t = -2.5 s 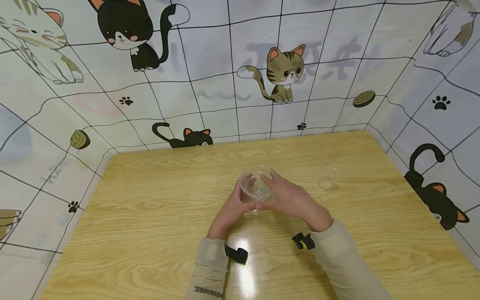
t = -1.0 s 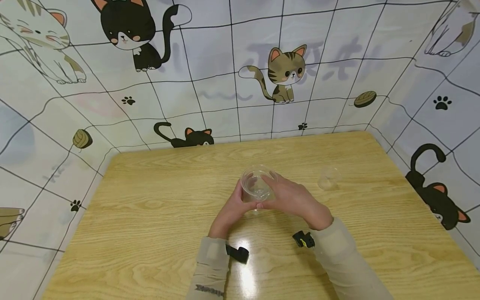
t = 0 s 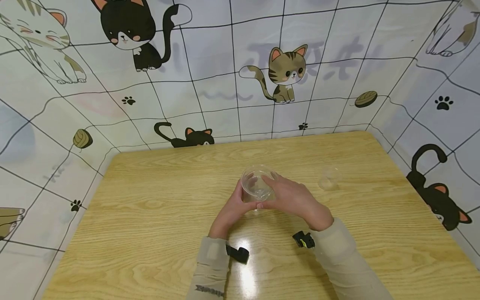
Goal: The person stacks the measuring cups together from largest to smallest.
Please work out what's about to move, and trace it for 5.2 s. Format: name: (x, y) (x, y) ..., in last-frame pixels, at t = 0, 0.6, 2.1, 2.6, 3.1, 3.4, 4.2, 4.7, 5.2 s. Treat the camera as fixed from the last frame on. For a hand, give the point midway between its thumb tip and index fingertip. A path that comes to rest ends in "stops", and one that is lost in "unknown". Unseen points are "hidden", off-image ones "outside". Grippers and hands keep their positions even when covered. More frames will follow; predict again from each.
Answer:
right hand: (263, 190) (263, 189) (262, 184) (263, 184) (263, 185) (264, 185) (273, 183) (282, 187) (290, 182)

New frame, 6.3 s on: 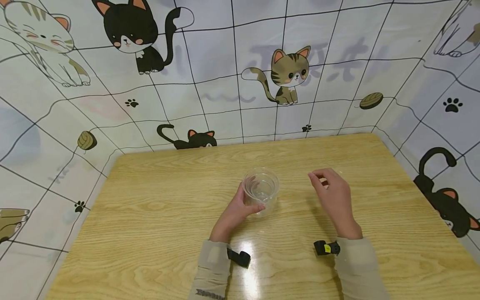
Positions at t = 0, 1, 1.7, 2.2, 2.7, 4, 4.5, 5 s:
small clear plastic measuring cup: (331, 181) (331, 181) (331, 177) (328, 178) (324, 179) (314, 181) (309, 183) (308, 184)
right hand: (313, 176) (329, 171) (328, 173) (327, 172) (325, 173) (315, 176) (309, 177) (311, 179)

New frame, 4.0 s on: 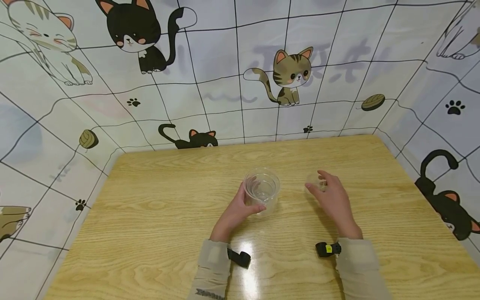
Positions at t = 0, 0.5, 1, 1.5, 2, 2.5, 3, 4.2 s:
small clear plastic measuring cup: (316, 182) (311, 184) (310, 185) (309, 185) stops
right hand: (316, 177) (310, 178) (312, 180) (313, 182) (311, 183) stops

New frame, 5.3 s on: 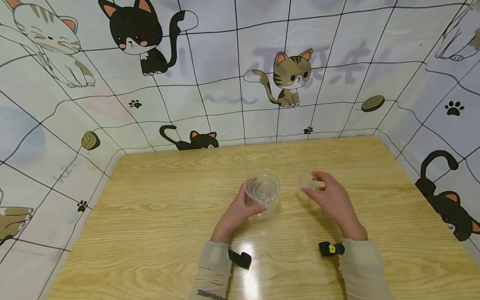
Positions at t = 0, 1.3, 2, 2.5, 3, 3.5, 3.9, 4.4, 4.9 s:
small clear plastic measuring cup: (308, 184) (311, 174) (313, 170) (311, 170) (304, 171) (293, 174) (281, 180) (274, 183) (271, 184)
right hand: (311, 181) (314, 172) (314, 170) (312, 171) (305, 172) (295, 175) (284, 181) (278, 183) (274, 184)

